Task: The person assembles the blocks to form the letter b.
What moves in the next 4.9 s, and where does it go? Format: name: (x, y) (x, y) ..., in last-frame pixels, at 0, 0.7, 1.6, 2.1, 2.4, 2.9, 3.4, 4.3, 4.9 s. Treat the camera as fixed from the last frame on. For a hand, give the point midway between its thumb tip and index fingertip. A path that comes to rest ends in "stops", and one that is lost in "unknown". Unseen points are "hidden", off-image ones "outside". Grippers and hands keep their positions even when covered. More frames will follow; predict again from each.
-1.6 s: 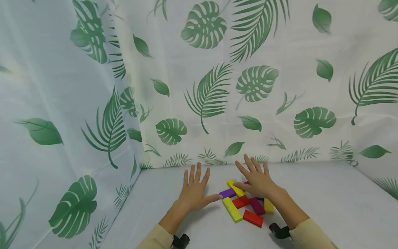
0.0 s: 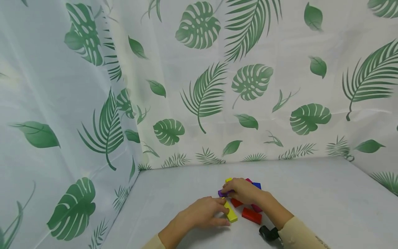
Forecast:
long yellow block: (230, 212) (228, 214) (224, 213) (219, 212) stops
left hand: (236, 220) (234, 220) (231, 219) (226, 217) stops

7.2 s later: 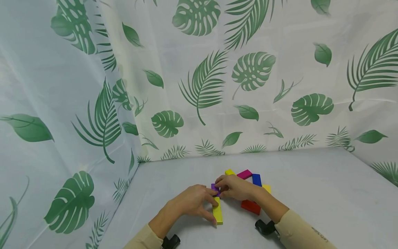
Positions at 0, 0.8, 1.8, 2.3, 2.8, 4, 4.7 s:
right hand: (223, 193) (223, 193) (223, 190) (228, 180) (232, 179) (238, 187) (241, 191)

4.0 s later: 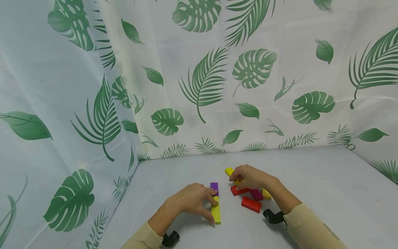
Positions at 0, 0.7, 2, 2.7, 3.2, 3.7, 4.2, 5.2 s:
red block: (239, 190) (237, 190) (233, 182) (228, 176) (225, 173) (222, 171) (217, 172) (214, 172)
right hand: (238, 185) (241, 190) (236, 183) (230, 177) (228, 174) (226, 172) (222, 173) (218, 172)

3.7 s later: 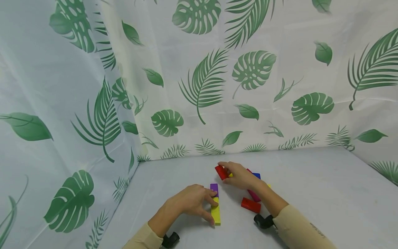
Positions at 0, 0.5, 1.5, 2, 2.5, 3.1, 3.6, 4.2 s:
red block: (221, 172) (217, 173) (214, 173) (214, 175) stops
right hand: (226, 173) (222, 174) (218, 173) (218, 176) stops

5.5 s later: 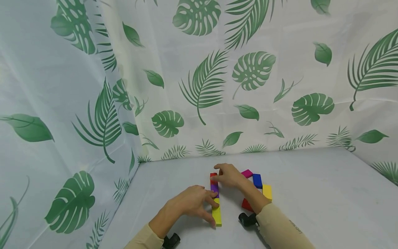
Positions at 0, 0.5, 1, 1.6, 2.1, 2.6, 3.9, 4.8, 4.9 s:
right hand: (219, 174) (221, 169) (224, 169) (230, 171) (231, 172) (231, 176) stops

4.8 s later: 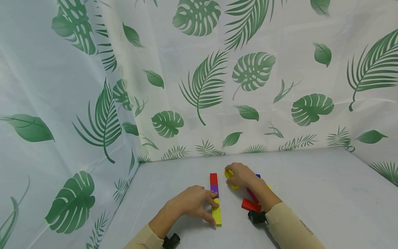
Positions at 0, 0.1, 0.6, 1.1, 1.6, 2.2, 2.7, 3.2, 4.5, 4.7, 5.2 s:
long yellow block: (231, 178) (231, 178) (230, 176) (223, 169) (215, 163) (213, 162) (212, 163) stops
right hand: (232, 176) (232, 175) (231, 171) (224, 163) (219, 157) (218, 156) (216, 157) (215, 158) (217, 165) stops

